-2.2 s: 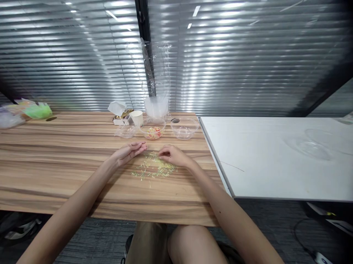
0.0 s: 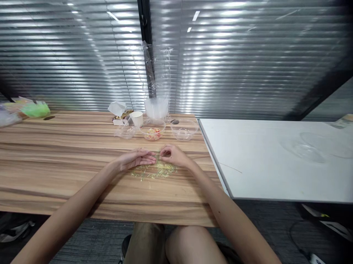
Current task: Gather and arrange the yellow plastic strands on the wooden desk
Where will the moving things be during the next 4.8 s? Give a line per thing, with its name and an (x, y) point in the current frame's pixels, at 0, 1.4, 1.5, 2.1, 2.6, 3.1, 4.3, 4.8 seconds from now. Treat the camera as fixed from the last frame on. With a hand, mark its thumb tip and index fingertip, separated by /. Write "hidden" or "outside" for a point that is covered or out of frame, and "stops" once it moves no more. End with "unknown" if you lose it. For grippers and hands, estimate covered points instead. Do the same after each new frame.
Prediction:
left hand: (150, 153)/(155, 156) (147, 152)/(148, 149) (147, 152)/(148, 149) (147, 153)/(149, 150) (148, 153)/(150, 151) stops

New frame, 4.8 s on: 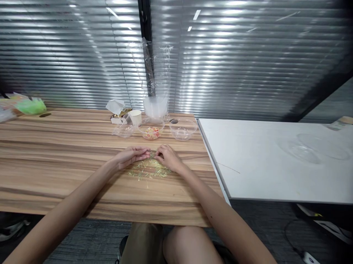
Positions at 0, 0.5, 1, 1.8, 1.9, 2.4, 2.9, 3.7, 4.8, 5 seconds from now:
left hand: (146, 152)/(150, 151) (147, 152)/(150, 152) (148, 151)/(151, 152) (149, 152)/(151, 153) (149, 152)/(151, 153) (149, 152)/(151, 153) (147, 152)/(149, 150) (144, 148)/(146, 147) (141, 146)/(140, 147) (142, 146)/(142, 147)

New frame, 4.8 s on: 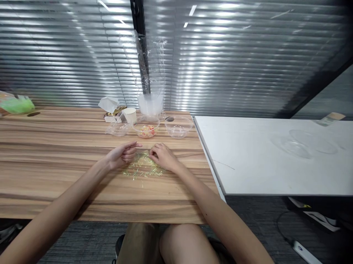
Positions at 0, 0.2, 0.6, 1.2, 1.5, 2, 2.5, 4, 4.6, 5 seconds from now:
left hand: (136, 145)/(134, 146) (137, 145)/(136, 146) (137, 146)/(139, 147) (139, 146)/(140, 147) (140, 147)/(141, 148) (140, 147)/(143, 148) (146, 149)/(142, 156) (126, 142)/(129, 132) (121, 139)/(125, 132) (122, 140)/(125, 133)

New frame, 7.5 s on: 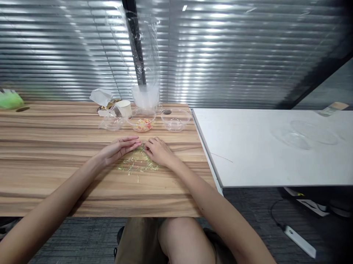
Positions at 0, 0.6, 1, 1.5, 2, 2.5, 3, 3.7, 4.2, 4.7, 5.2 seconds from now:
yellow plastic strands: (139, 160) (139, 161) (139, 161) (140, 160) (139, 160) (139, 160) (138, 160) (137, 163) (137, 163) (137, 166) (137, 167)
left hand: (134, 143)/(137, 139) (137, 147)/(142, 142) (139, 147)/(143, 144) (135, 146)/(138, 142) (127, 141)/(132, 133) unknown
right hand: (145, 150)/(146, 151) (145, 150)/(145, 150) (144, 150)/(145, 150) (146, 150)/(145, 150) (145, 150)/(146, 151) (145, 150)/(145, 150) (144, 150)/(145, 151) (138, 151)/(136, 150) (134, 152)/(136, 148) (135, 155)/(136, 153) (137, 157)/(138, 156)

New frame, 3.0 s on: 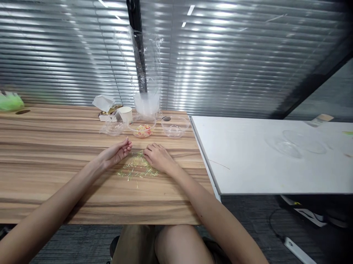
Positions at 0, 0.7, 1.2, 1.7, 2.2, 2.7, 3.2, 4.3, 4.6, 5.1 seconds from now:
yellow plastic strands: (138, 166) (137, 168) (137, 169) (137, 172) stops
right hand: (144, 156)/(145, 156) (139, 156)/(136, 156) (135, 157)/(137, 153) (135, 160)/(136, 158) (137, 162)/(138, 161) stops

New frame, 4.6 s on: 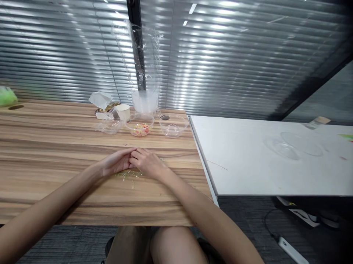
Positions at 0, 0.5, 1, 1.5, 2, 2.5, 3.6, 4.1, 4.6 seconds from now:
left hand: (138, 152)/(142, 152) (137, 149)/(141, 149) (135, 148)/(138, 148) (135, 148)/(140, 148) (136, 150)/(137, 150) (138, 151)/(140, 152) (140, 153)/(143, 155) (137, 153)/(138, 151) (132, 150)/(131, 143)
right hand: (132, 163)/(132, 163) (132, 161)/(133, 161) (132, 159)/(132, 159) (136, 154)/(135, 153) (138, 151)/(136, 151) (138, 154)/(137, 155) (138, 155)/(138, 156) (137, 155)/(136, 154) (136, 153)/(130, 150)

